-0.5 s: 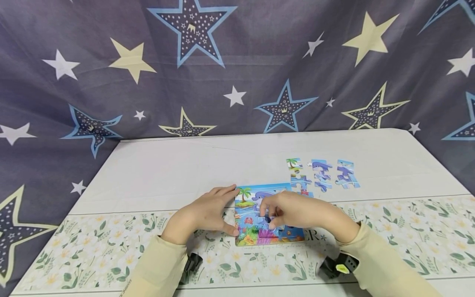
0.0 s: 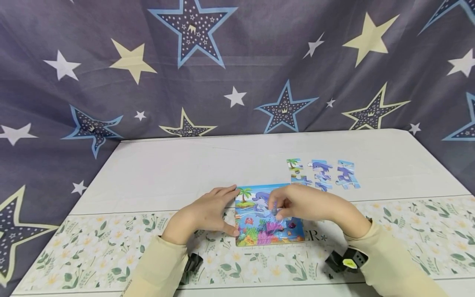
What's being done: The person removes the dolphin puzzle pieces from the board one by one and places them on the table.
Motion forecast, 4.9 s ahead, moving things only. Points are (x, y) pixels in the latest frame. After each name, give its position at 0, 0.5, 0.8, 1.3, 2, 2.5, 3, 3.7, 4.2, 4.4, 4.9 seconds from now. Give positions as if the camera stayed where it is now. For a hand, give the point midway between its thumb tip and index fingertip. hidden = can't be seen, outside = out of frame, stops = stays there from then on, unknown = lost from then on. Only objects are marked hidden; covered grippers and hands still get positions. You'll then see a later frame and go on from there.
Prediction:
puzzle piece with pink coral: (275, 223) (291, 212) (297, 207) (305, 200) (317, 192) (324, 194) (329, 200) stops
right hand: (268, 215) (284, 206) (289, 201) (296, 193) (309, 187) (316, 189) (320, 194) (318, 194) (311, 190) (305, 190) (285, 206)

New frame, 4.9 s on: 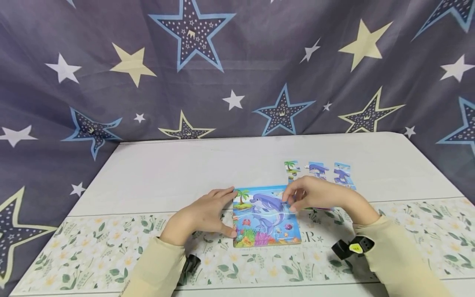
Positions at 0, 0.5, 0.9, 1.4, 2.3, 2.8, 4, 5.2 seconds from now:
blue corner puzzle piece with fish: (288, 232) (288, 232) (288, 232) (288, 232) (287, 230) (291, 222) (339, 206) (354, 203)
right hand: (282, 207) (273, 220) (273, 225) (273, 227) (272, 226) (282, 213) (331, 197) (340, 194)

